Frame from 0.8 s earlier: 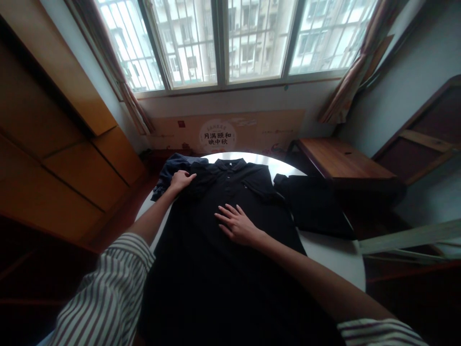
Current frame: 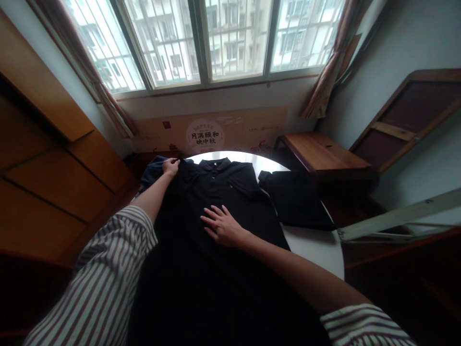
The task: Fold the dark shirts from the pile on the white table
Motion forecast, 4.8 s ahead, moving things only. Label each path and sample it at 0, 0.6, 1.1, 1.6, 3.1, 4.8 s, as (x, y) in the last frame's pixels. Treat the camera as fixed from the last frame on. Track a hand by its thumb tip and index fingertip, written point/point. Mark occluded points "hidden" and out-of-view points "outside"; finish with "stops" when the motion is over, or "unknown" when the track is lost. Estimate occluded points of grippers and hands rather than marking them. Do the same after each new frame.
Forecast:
black polo shirt: (218, 245) (218, 247) (215, 256) (216, 261) (215, 259) (214, 254)
left hand: (178, 162)/(176, 161) (189, 196)/(192, 190) outside outside outside (114, 330)/(120, 335)

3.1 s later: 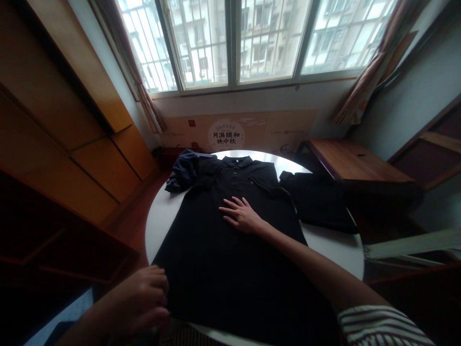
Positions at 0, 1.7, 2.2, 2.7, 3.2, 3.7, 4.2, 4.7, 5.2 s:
black polo shirt: (235, 240) (234, 237) (233, 238) (233, 237) (233, 237) (229, 229) (236, 228) (243, 229) (259, 235)
left hand: (168, 303)/(164, 308) (156, 274)/(156, 282) (151, 284)/(143, 300) (151, 252)/(147, 259) (183, 224)/(175, 227) (161, 278)/(172, 256) (170, 248)/(168, 256) (207, 164)/(202, 157) (244, 145)/(245, 139)

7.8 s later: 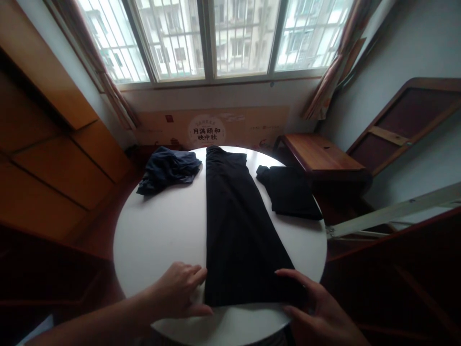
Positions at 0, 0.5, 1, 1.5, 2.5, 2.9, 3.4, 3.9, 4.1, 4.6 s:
black polo shirt: (238, 226) (233, 229) (231, 232) (231, 237) (232, 231) (231, 231) (230, 231) (231, 235) stops
left hand: (211, 311)/(201, 288) (189, 304)/(185, 313) (185, 273)/(202, 278) (185, 316)/(196, 310) (233, 176)/(235, 169) (231, 173)/(235, 169) (231, 173)/(235, 167) (182, 343)/(202, 304) (178, 344)/(194, 317) (192, 309)/(205, 310)
right hand: (288, 304)/(277, 273) (298, 302)/(274, 289) (286, 302)/(268, 295) (290, 328)/(268, 319) (229, 261)/(213, 240) (217, 209)/(211, 198) (236, 322)/(210, 287) (286, 333)/(267, 315) (291, 333)/(268, 319) (277, 279)/(265, 269)

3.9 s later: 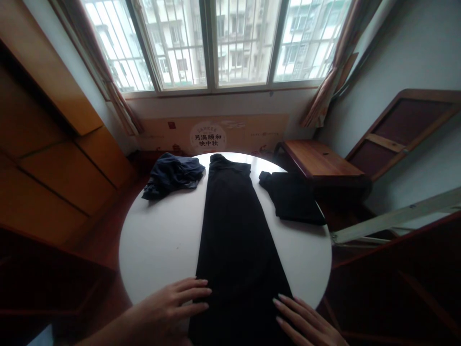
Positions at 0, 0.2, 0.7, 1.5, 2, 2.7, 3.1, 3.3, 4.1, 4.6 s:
black polo shirt: (236, 240) (236, 241) (234, 240) (231, 201) (233, 186) (232, 185) (229, 180) (231, 183) (232, 226) (235, 230)
left hand: outside/(209, 310) outside/(201, 324) (200, 315)/(213, 316) (194, 193)/(198, 193) (209, 163)/(210, 168) (212, 163)/(209, 165) (223, 179)/(224, 177) (219, 209)/(223, 206) (211, 270)/(219, 264) (225, 205)/(229, 194)
right hand: (295, 341)/(275, 322) (300, 340)/(276, 326) (285, 283)/(272, 274) (272, 190)/(268, 186) (250, 159)/(247, 156) (243, 157)/(241, 152) (234, 194)/(233, 187) (250, 209)/(239, 201) unknown

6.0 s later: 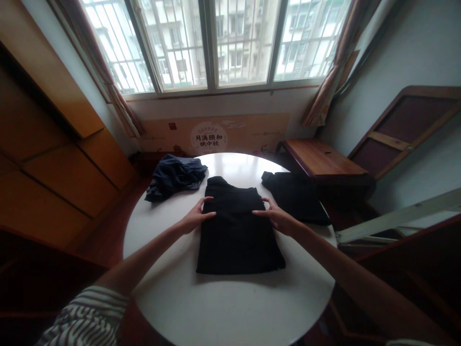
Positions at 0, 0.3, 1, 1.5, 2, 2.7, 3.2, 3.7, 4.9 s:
black polo shirt: (237, 231) (236, 229) (232, 219) (229, 221) (226, 225) (226, 208) (227, 220) (225, 227) (242, 203)
left hand: (217, 213)/(212, 199) (214, 212)/(212, 205) (202, 225)/(201, 198) (210, 208)/(206, 198) (220, 206)/(223, 197) (207, 197)/(208, 192) (207, 239)/(214, 233) (216, 226)/(220, 212) (238, 174)/(244, 161)
right hand: (253, 212)/(258, 199) (254, 214)/(258, 193) (267, 224)/(263, 197) (245, 200)/(249, 192) (228, 208)/(225, 198) (246, 196)/(242, 188) (261, 234)/(245, 226) (236, 228)/(233, 209) (252, 217)/(247, 191)

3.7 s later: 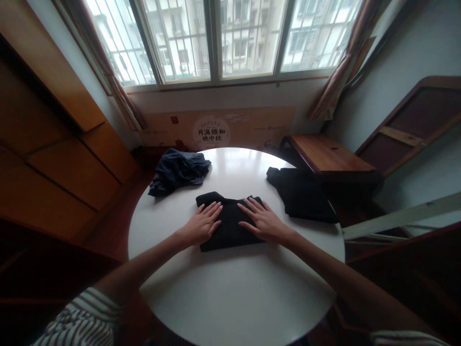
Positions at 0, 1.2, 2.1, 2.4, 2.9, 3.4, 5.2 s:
black polo shirt: (231, 223) (251, 199) (314, 190) (309, 187) (306, 189) (299, 186) (301, 184)
navy blue shirt: (179, 170) (179, 170) (179, 170) (179, 170) (179, 170) (179, 170) (231, 205)
left hand: (220, 221)/(224, 208) (246, 169)/(251, 155) (321, 220)/(314, 195) (306, 212)/(315, 199) (318, 221)/(313, 202) (308, 226)/(293, 202) (214, 194)/(215, 188)
right hand: (241, 223)/(238, 205) (259, 213)/(254, 187) unknown

